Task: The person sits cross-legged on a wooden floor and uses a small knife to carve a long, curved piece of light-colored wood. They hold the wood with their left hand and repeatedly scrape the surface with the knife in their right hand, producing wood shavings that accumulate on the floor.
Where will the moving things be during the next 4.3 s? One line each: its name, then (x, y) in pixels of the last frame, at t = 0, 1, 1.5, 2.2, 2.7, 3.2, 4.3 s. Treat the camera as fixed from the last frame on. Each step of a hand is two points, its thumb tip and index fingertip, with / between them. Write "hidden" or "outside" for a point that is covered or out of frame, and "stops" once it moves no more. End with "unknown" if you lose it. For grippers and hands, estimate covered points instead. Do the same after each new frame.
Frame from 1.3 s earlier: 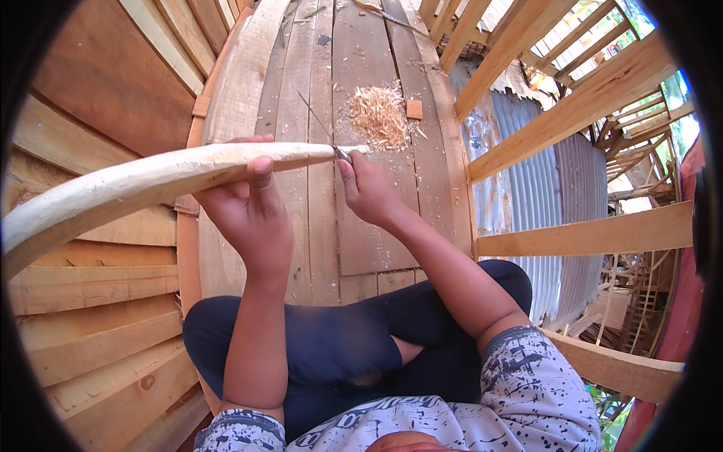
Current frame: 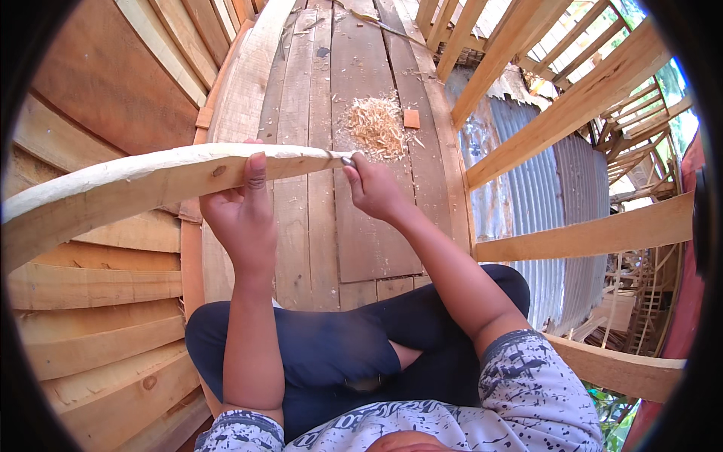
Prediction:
long curved light-colored wooden stick: (181, 172) (185, 198) (193, 194) (200, 184) (195, 188) (185, 192) (173, 171)
small carving knife: (343, 159) (367, 171) (367, 171) (371, 167) (364, 162) (368, 161) (395, 193)
left hand: (259, 153)/(248, 148) (290, 177)/(228, 139) (287, 177)/(230, 140) (289, 168)/(234, 144) (287, 166)/(231, 145) (288, 169)/(232, 145) (292, 158)/(240, 135)
right hand: (354, 168)/(360, 172) (363, 178)/(372, 187) (358, 180)/(367, 189) (360, 173)/(367, 185) (360, 168)/(369, 182) (376, 172)/(384, 177) (393, 186)/(398, 176)

